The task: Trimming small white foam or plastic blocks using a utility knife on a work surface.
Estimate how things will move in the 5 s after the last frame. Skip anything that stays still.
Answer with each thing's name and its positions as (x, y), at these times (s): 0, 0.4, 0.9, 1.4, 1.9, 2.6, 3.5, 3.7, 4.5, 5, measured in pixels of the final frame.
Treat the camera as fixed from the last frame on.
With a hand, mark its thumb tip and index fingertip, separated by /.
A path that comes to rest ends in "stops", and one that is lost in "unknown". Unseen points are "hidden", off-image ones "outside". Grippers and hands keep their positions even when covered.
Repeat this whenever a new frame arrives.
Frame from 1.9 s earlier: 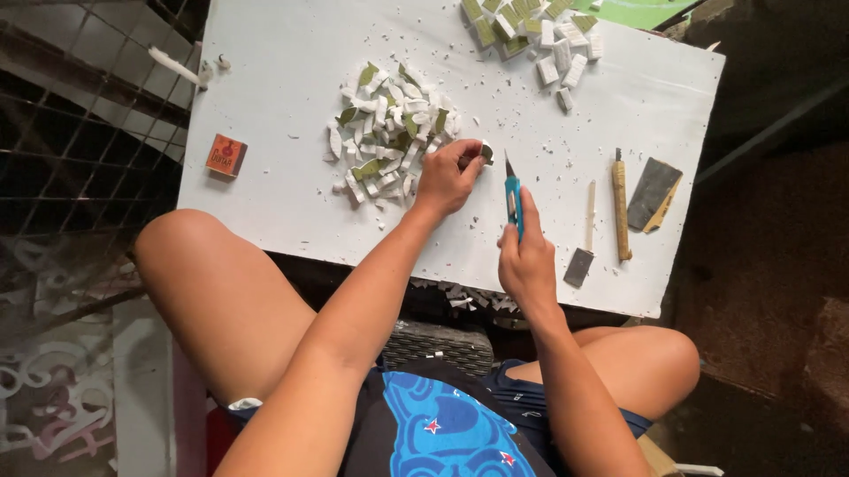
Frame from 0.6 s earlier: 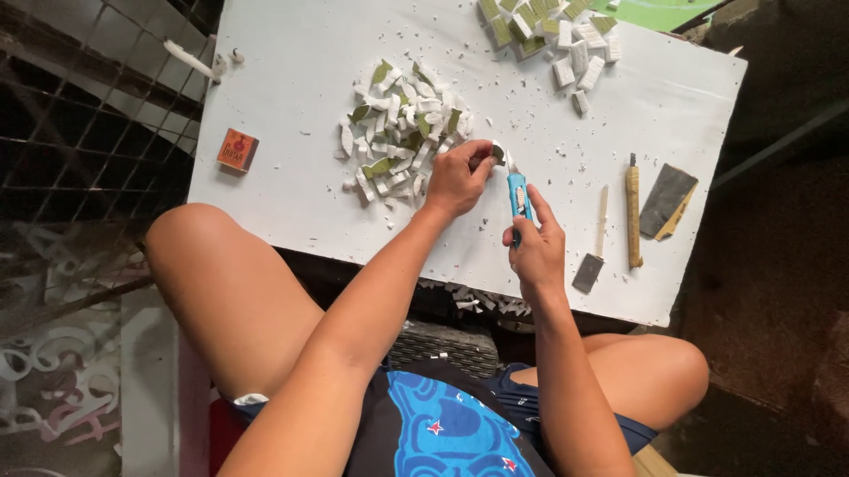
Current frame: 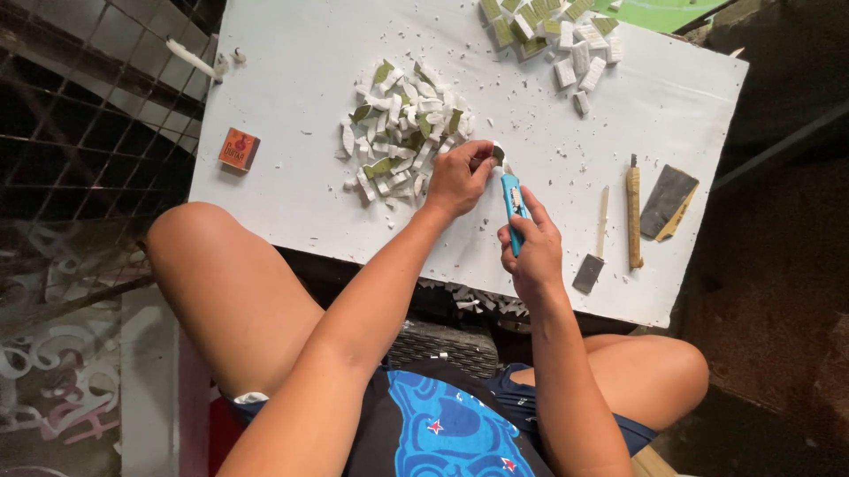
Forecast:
blue utility knife: (513, 201) (534, 176) (522, 184) (521, 191) (522, 194) (519, 191) stops
left hand: (493, 158)/(495, 149) (493, 156)/(496, 146) (493, 154)/(497, 145) (495, 162)/(495, 149) (498, 164)/(495, 151) (499, 167)/(497, 157) (502, 163)/(499, 153) (500, 161)/(496, 154) (499, 170)/(500, 166) (500, 162)/(497, 156)
right hand: (517, 218)/(522, 187) (525, 200)/(547, 169) (520, 208)/(529, 170) (520, 219)/(529, 180) (522, 220)/(529, 183) (521, 213)/(526, 180) (522, 204)/(530, 177) (520, 206)/(526, 180) stops

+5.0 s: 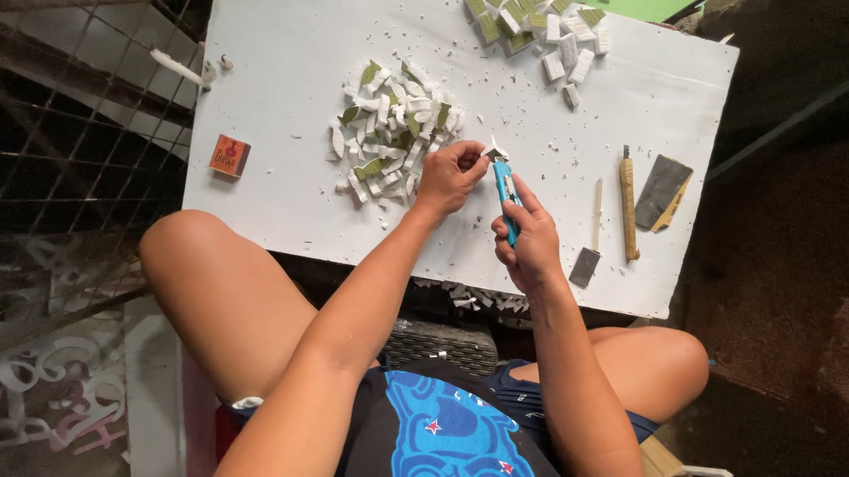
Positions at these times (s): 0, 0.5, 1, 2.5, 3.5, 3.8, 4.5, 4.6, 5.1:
blue utility knife: (505, 188) (503, 190) (500, 188) (496, 185) (515, 141) (563, 131) (500, 188) (485, 186) (484, 185)
left hand: (490, 159)/(487, 153) (491, 162)/(488, 157) (489, 161)/(485, 156) (482, 160)/(481, 154) (492, 166)/(486, 160) (480, 153)/(478, 150) (493, 157)/(481, 127) (523, 171)/(514, 141) (608, 238)/(611, 209)
right hand: (509, 204)/(514, 176) (505, 205)/(510, 177) (504, 201)/(509, 174) (501, 220)/(499, 178) (499, 167)/(506, 151) (540, 149)/(554, 138) (494, 214)/(499, 194) (482, 208)/(484, 186) (490, 210)/(483, 190)

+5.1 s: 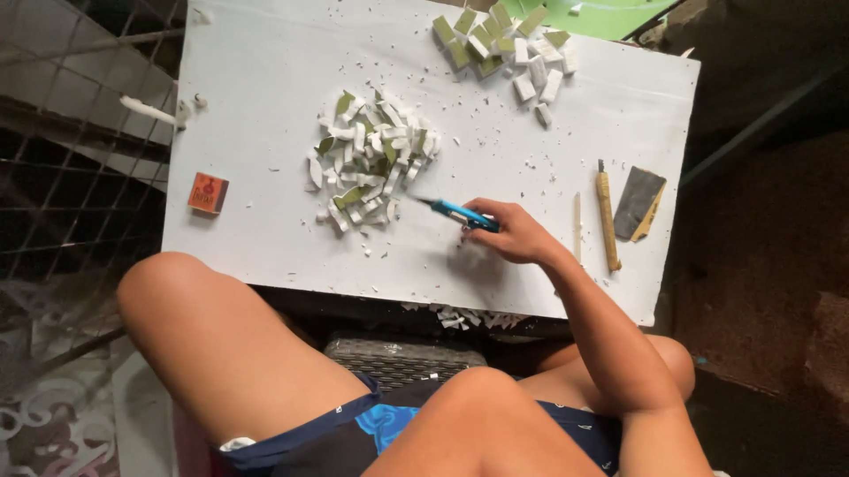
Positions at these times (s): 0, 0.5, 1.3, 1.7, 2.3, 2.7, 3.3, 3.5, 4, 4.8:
blue utility knife: (459, 213) (555, 61) (536, 195) (506, 205) (482, 215) (481, 219) (482, 218) (481, 214) (478, 212) (476, 211)
small white and green foam block: hidden hidden (499, 216) (465, 200) (465, 184) stops
left hand: (580, 261)/(582, 233) (656, 350)/(669, 322) (478, 233)/(478, 216) (470, 204)/(461, 190) (463, 186)/(461, 178) stops
right hand: (467, 237)/(458, 218) (542, 87)/(560, 93) (507, 218)/(517, 215) (483, 222)/(492, 227) (482, 244)/(489, 210) (481, 244)/(486, 210) (487, 244)/(487, 207) (485, 241)/(485, 205) stops

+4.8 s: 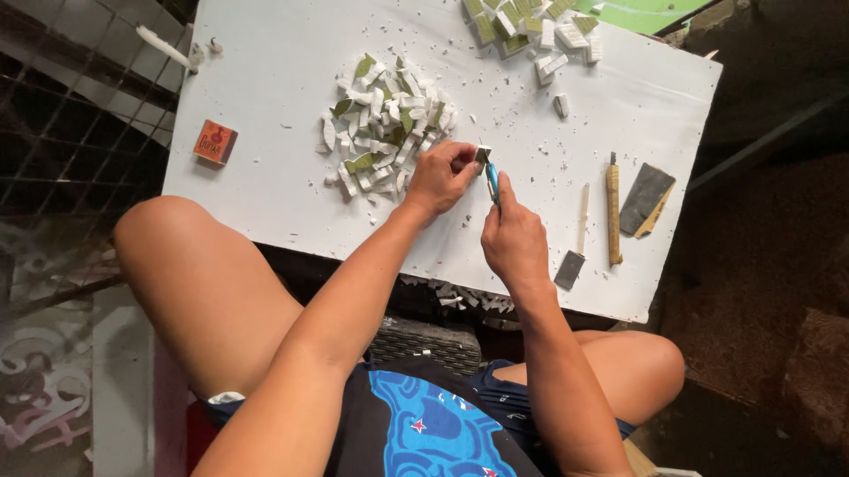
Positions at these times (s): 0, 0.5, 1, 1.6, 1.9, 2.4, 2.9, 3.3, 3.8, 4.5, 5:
blue utility knife: (494, 184) (492, 186) (491, 187) (489, 189) (485, 192) (486, 192) (509, 210) (495, 200) (493, 201) (490, 198) (509, 137)
right hand: (497, 211)/(500, 177) (496, 214)/(498, 181) (494, 215)/(497, 183) (489, 215)/(493, 184) (485, 219)/(490, 186) (486, 219)/(491, 187) (511, 236)/(519, 197) (500, 215)/(504, 190) (497, 213)/(499, 189) (495, 210)/(496, 185) (484, 161)/(503, 144)

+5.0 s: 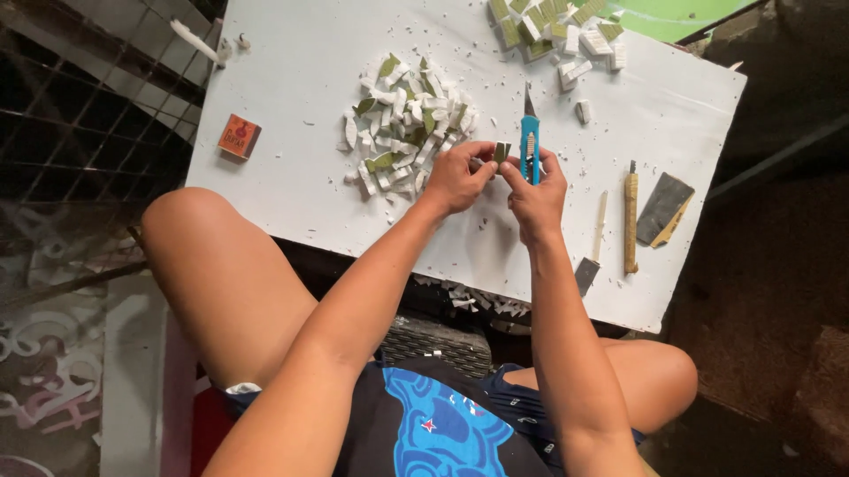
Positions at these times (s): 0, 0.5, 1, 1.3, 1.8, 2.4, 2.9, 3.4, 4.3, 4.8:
blue utility knife: (529, 142) (508, 258) (520, 187) (518, 188) (521, 191) (516, 192) (516, 192) (514, 192) (510, 196) (515, 199)
right hand: (504, 164)/(523, 148) (483, 285)/(501, 265) (517, 214)/(528, 177) (517, 213)/(526, 176) (520, 215)/(527, 178) (519, 205)/(525, 179) (521, 205)/(525, 177) (519, 205)/(523, 179) (514, 204)/(517, 182) (519, 210)/(524, 186)

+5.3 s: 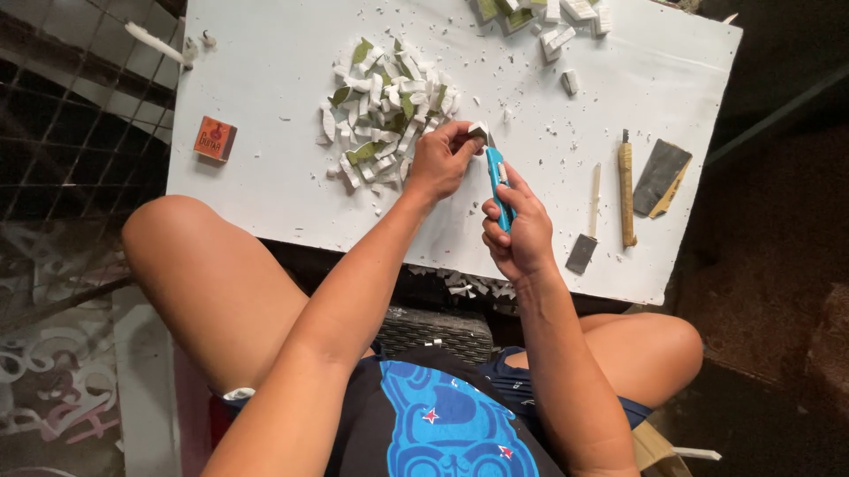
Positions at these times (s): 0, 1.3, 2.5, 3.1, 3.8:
blue utility knife: (497, 178) (492, 171) (500, 176) (492, 175) (514, 120)
small white and green foam block: (478, 134) (477, 138) (486, 145) (486, 148) (491, 152)
right hand: (502, 187)/(504, 161) (495, 181)/(497, 156) (499, 206)/(505, 164) (496, 205)/(496, 159) (498, 145)/(510, 123)

